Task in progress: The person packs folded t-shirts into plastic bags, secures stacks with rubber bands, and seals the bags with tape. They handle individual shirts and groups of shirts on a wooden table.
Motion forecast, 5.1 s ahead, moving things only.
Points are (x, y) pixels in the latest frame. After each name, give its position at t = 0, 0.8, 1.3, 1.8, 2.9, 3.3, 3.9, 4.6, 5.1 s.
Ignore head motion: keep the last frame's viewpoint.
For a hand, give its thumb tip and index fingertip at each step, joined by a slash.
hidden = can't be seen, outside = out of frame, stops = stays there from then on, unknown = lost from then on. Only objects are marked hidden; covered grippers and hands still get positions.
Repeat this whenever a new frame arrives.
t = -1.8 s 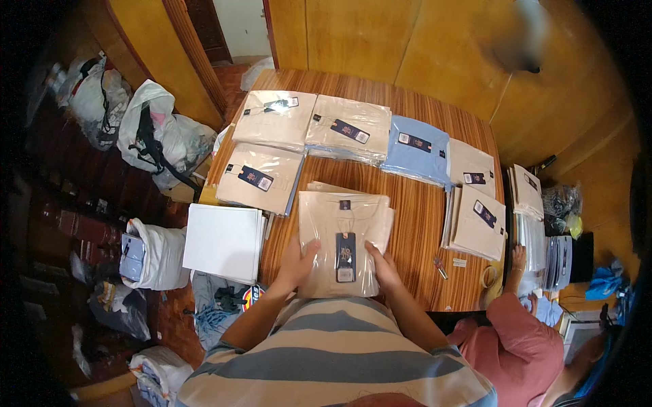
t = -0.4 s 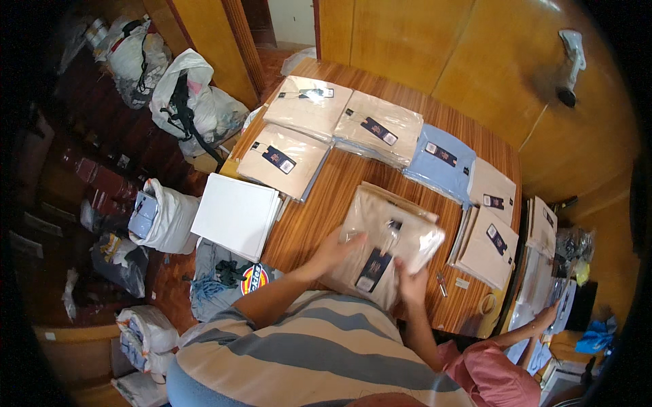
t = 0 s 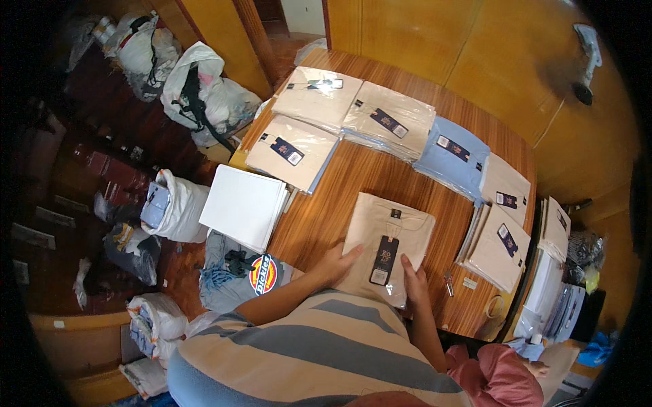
stack of bagged beige t-shirts: (387, 247) (394, 242) (400, 270) (400, 241) (390, 245) (391, 243) (388, 246) (401, 246) (397, 274)
left hand: (359, 249)/(357, 244) (388, 222)/(374, 207) (366, 286)/(365, 240) (391, 237)/(376, 208) (384, 261)/(396, 235) (384, 262)/(394, 236) (382, 263)/(393, 235) (382, 248)/(372, 223) (359, 294)/(367, 242)
right hand: (405, 256)/(404, 254) (418, 242)/(430, 231) (401, 299)/(418, 272) (426, 247)/(426, 247) unknown

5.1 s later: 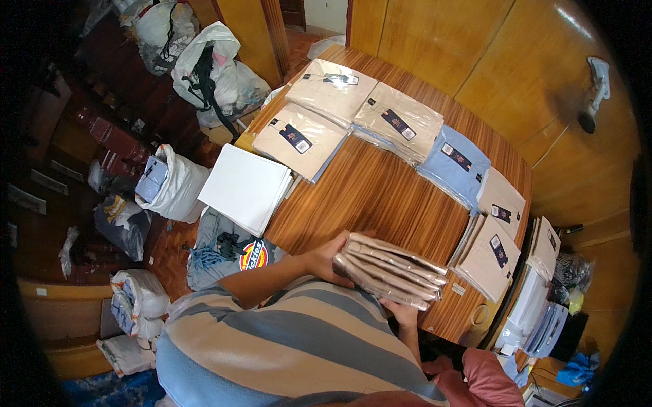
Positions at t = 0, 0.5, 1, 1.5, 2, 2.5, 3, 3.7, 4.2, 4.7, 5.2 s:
stack of bagged beige t-shirts: (390, 272) (387, 281) (392, 246) (383, 245) (379, 246) (381, 245) (370, 249) stops
blue fabric strip: hidden hidden hidden hidden hidden hidden hidden (212, 264) (186, 259) (180, 297) (334, 260)
left hand: (353, 287)/(366, 236) (351, 292)/(371, 254) (384, 246)/(382, 218) (377, 240)/(387, 209) (371, 253)/(389, 233) (380, 255)/(395, 231) (320, 256)/(319, 251) (218, 266)/(213, 268) (191, 260)/(192, 262) (134, 302)/(145, 301) (270, 256)/(277, 237)
right hand: (379, 303)/(397, 280) (379, 302)/(391, 280) (415, 263)/(416, 254) (397, 243)/(424, 227) (377, 249)/(395, 229) (383, 245)/(401, 225) (396, 253)/(408, 236) (346, 262)/(357, 231) (326, 265)/(327, 261) (226, 313)/(224, 303) (418, 275)/(419, 274)

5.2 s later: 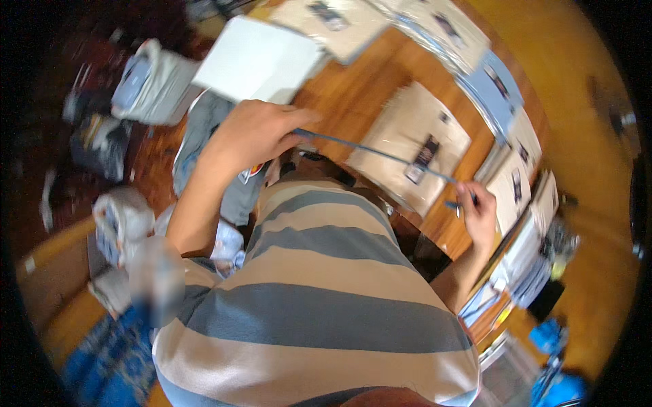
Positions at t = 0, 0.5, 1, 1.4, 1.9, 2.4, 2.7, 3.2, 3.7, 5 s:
stack of bagged beige t-shirts: (412, 149) (409, 148) (412, 190) (421, 187) (417, 198) (416, 196) (414, 190) (433, 166) (411, 156) (424, 156)
blue fabric strip: (379, 154) (404, 140) (419, 121) (436, 99) (425, 174) (416, 120) hidden hidden hidden (436, 162)
left hand: (300, 141)/(314, 117) (399, 133)/(394, 129) (382, 184)/(395, 150) (376, 183)/(398, 160) (381, 182)/(395, 157) (375, 172)/(394, 153) (382, 173)/(394, 141) (408, 163)/(411, 143) (400, 118)/(384, 106) (451, 153)/(450, 170)
right hand: (460, 188)/(458, 187) (433, 161)/(429, 172) (417, 230)/(426, 212) (493, 85)/(492, 90) (454, 181)/(450, 181) (459, 96)/(456, 94) (475, 225)/(451, 204) (442, 198)/(450, 187) (448, 172)/(437, 183) (433, 188)/(441, 183)

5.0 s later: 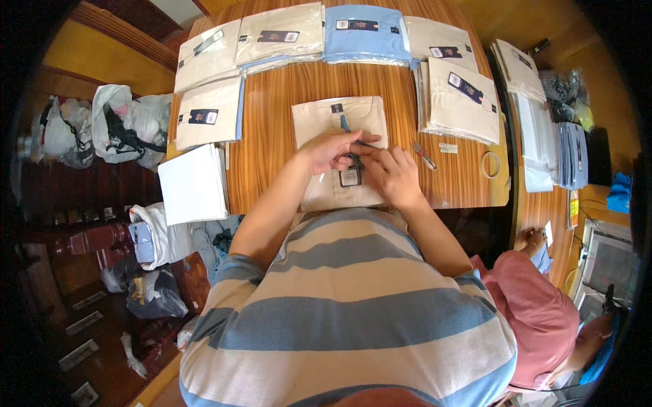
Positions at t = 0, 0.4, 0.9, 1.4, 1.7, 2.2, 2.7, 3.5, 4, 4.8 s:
stack of bagged beige t-shirts: (341, 154) (341, 154) (342, 153) (371, 129) (348, 143) (370, 142) stops
blue fabric strip: (352, 149) (374, 149) (367, 149) (381, 132) (356, 139) (360, 137) (362, 143) (366, 146) (377, 136) (382, 145)
left hand: (359, 128)/(378, 139) (371, 151)/(369, 153) (372, 143)/(365, 153) (388, 126)/(385, 127) (365, 131)/(363, 136) (285, 154)/(277, 155) (286, 136)/(294, 162) (357, 130)/(363, 122) (368, 140)/(376, 138) (368, 142)/(370, 141)
right hand: (368, 171)/(367, 163) (385, 144)/(385, 145) (375, 165)/(381, 160) (369, 164)/(395, 141) (359, 163)/(378, 145) (428, 139)/(433, 143) (396, 108)/(401, 128) (369, 154)/(358, 140) (375, 136)/(375, 125) (394, 162)/(398, 158)

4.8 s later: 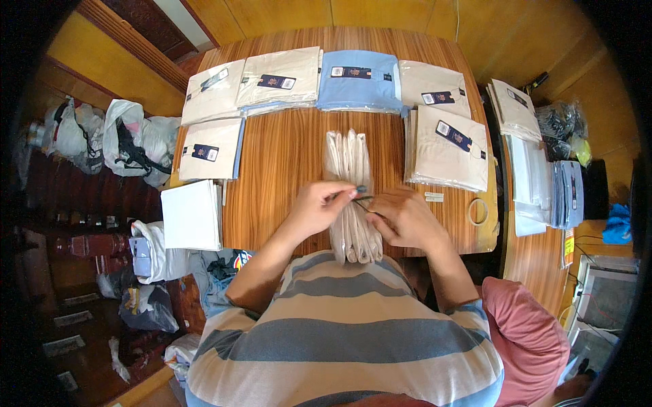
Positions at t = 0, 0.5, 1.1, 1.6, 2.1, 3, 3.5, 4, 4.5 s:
blue fabric strip: (360, 198) (361, 202) (355, 176) (355, 191) (352, 189) (354, 192) (359, 191) stops
small metal thread snips: (409, 206) (409, 206) (409, 206) (409, 206) (409, 206) (409, 206) (404, 202) (402, 207) (368, 215)
left hand: (348, 195)/(350, 194) (360, 213)/(350, 213) (348, 203)/(354, 200) (351, 197)/(353, 192) (348, 193)/(352, 194) (371, 190)/(349, 177) (354, 215)/(349, 215) (353, 223)/(348, 223) (366, 232)/(360, 232)
right hand: (369, 216)/(374, 212) (369, 203)/(375, 201) (363, 181)/(355, 188) (363, 191)/(359, 188) (356, 187)/(359, 181) (351, 254)/(338, 238) (407, 205)/(413, 197) (405, 200)/(397, 216) (370, 203)/(372, 226)

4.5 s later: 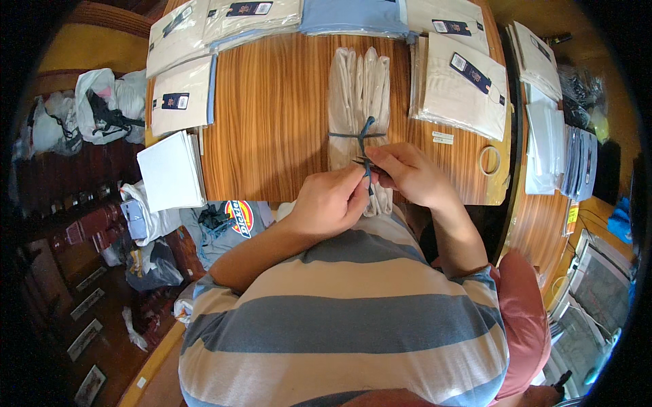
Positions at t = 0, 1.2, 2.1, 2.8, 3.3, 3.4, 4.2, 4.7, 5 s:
stack of bagged beige t-shirts: (360, 132) (360, 132) (320, 129) (296, 132) (295, 143) (295, 143) (301, 138) (301, 132) (285, 189)
blue fabric strip: (362, 136) (359, 138) (309, 128) (289, 128) (291, 135) (294, 134) (294, 131) (295, 128) (283, 183)
small metal thread snips: (367, 163) (382, 170) (390, 144) (402, 150) stops
left hand: (364, 185)/(357, 185) (360, 176)/(353, 180) (307, 173)/(302, 153) (265, 170)/(252, 163) (286, 149)/(261, 125) (298, 151)/(278, 124) (289, 149)/(253, 134) (267, 176)/(254, 160) (213, 226)/(230, 202)
right hand: (370, 149)/(372, 175) (375, 153)/(382, 178) (382, 144)/(397, 142) (298, 89)/(300, 85) (302, 126)/(300, 93) (299, 131)/(293, 99) (310, 116)/(305, 92) (357, 94)/(346, 96) (359, 149)/(331, 149)

